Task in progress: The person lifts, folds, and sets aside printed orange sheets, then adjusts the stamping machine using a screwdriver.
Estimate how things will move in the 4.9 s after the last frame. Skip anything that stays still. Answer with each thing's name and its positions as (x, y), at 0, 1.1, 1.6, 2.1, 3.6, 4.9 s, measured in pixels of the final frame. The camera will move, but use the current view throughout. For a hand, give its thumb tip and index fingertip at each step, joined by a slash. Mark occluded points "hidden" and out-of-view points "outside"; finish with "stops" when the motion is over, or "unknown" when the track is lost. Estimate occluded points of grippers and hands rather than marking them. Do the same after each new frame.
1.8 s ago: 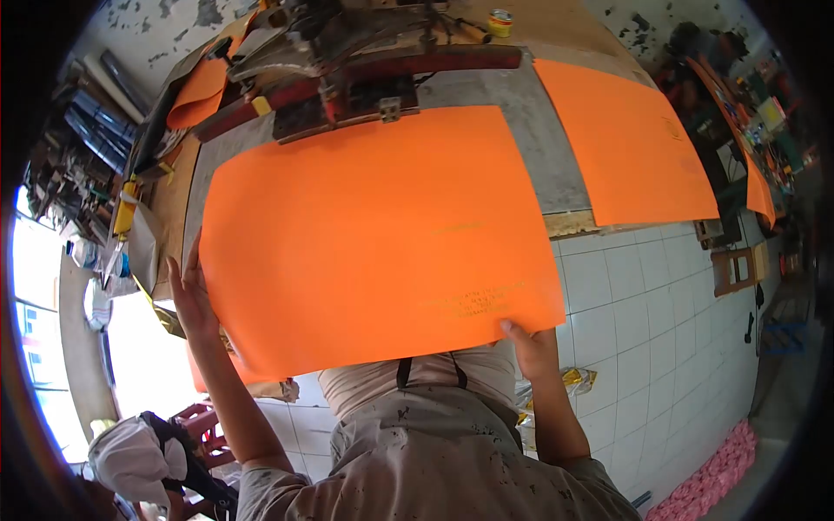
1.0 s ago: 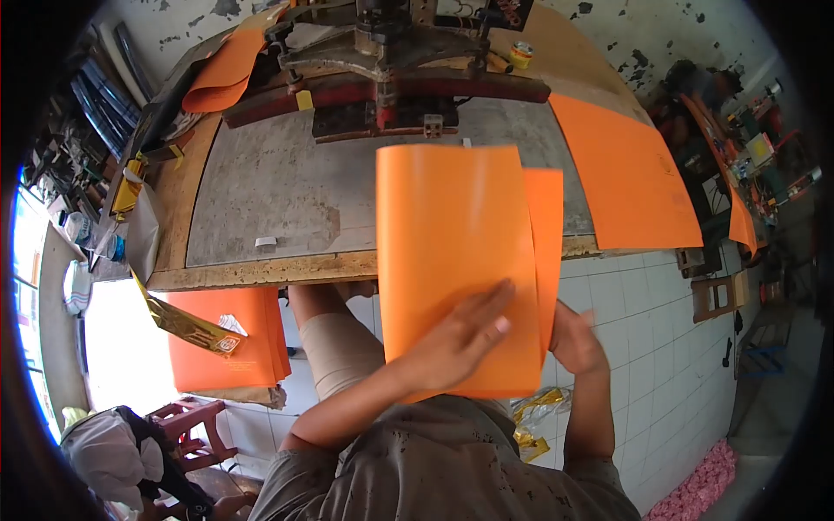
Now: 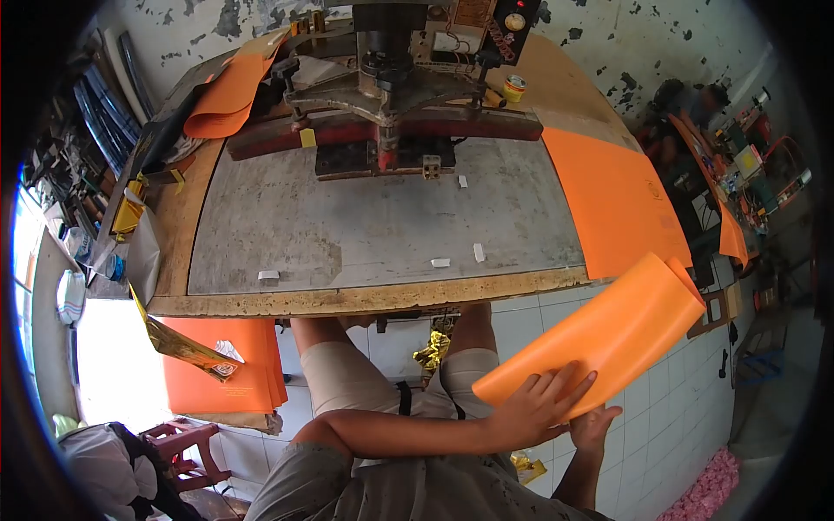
orange sheet with gold text: (599, 336) (633, 192) (631, 180) (662, 162) (700, 107) (700, 107)
left hand: (563, 422)/(590, 371) (276, 296)/(265, 275) (276, 305)/(268, 286) (275, 301)/(267, 281) (275, 297)/(257, 278) (303, 332)/(267, 312)
right hand: (598, 389)/(588, 369) (646, 206)/(645, 208) (647, 198)/(643, 202) (685, 176)/(677, 173) (610, 221)/(617, 208) (590, 242)/(606, 224)

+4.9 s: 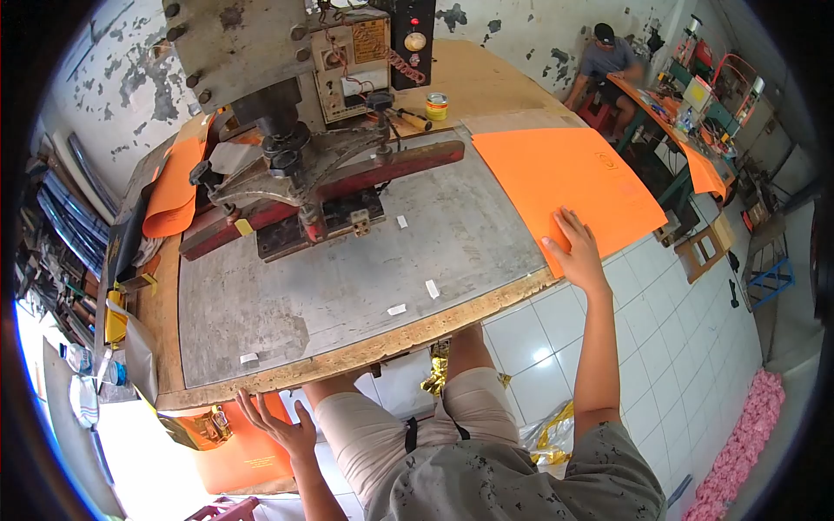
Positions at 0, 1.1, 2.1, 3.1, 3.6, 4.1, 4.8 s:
left hand: (293, 401)/(255, 392) (295, 397)/(256, 390) (292, 390)/(256, 390) (294, 383)/(255, 390) unknown
right hand: (546, 241)/(559, 216) (506, 305)/(510, 278) stops

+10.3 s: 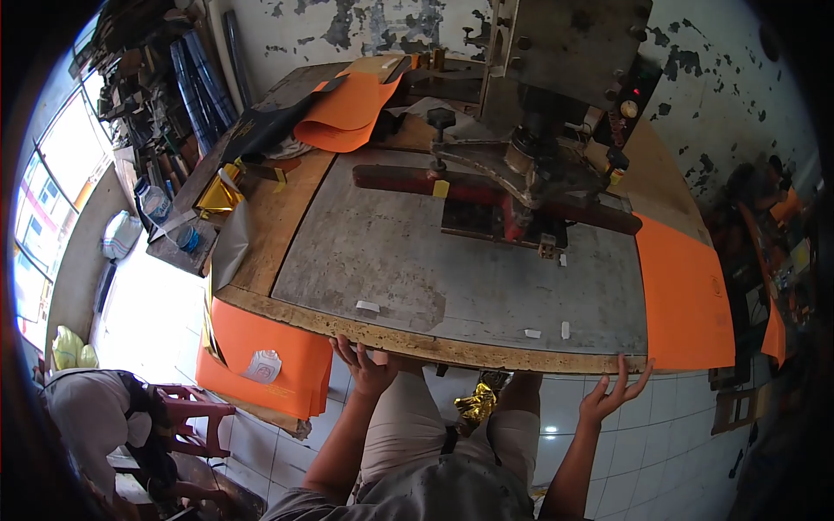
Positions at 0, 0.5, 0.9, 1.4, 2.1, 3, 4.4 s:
right hand: (612, 377)/(642, 362) (604, 381)/(636, 362) (598, 378)/(624, 360) (598, 377)/(625, 360) (599, 377)/(625, 361) (599, 377)/(625, 361) (706, 335)/(703, 333)

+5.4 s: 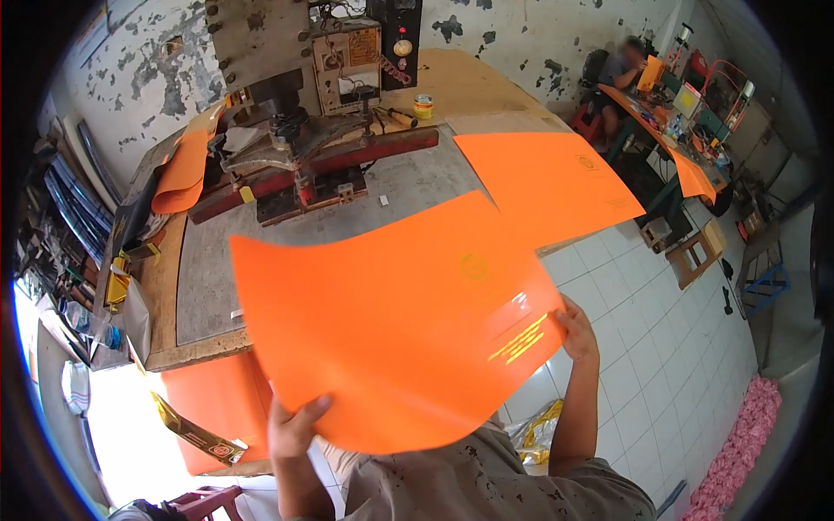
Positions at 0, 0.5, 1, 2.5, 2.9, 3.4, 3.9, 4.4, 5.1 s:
orange sheet with gold globe logo: (397, 326) (331, 331) (320, 331) (321, 316) (320, 320) (342, 324) (419, 303) (491, 267) (523, 247)
left hand: (324, 402)/(321, 377) (221, 402)/(199, 367) (219, 393)/(194, 361) (227, 382)/(196, 351) (226, 384)/(196, 352) (242, 395)/(218, 362) (329, 385)/(290, 340) (430, 340)/(409, 287) (484, 302)/(482, 250)
right hand: (555, 312)/(545, 296) (468, 357)/(467, 312) (452, 343)/(455, 304) (458, 324)/(464, 288) (460, 320)/(464, 289) (497, 314)/(489, 284) (574, 249)/(575, 220) (607, 227)/(601, 206) (618, 217)/(610, 204)

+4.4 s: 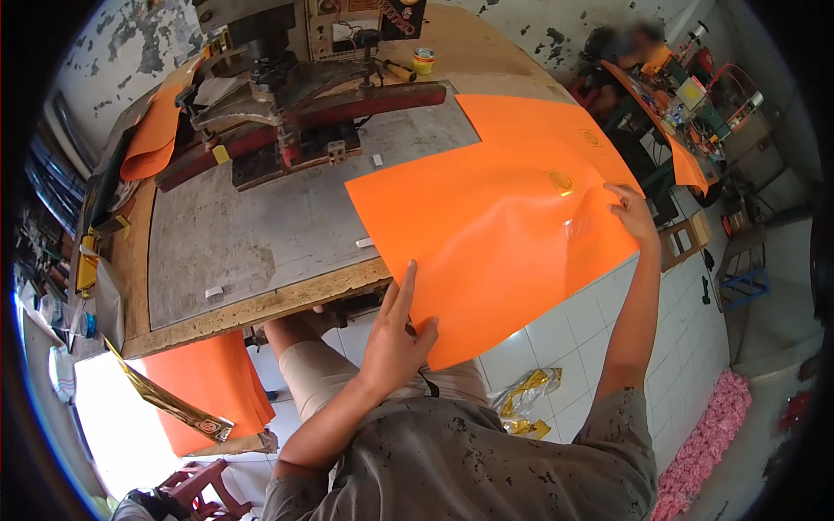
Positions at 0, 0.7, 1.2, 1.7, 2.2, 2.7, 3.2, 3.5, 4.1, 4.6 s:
orange sheet with gold globe logo: (493, 241) (526, 220) (518, 190) stops
left hand: (430, 324)/(408, 264) (492, 285)/(496, 228) (471, 217)/(452, 176) (356, 313)/(350, 292) (281, 326)/(249, 310) stops
right hand: (612, 210)/(607, 188) (620, 199)/(614, 185) (605, 186)/(608, 176) (577, 198)/(584, 189) (580, 199)/(586, 188) (603, 214)/(600, 194) (602, 214)/(604, 198) (604, 217)/(608, 201) (599, 219)/(602, 213) (588, 210)/(594, 201)

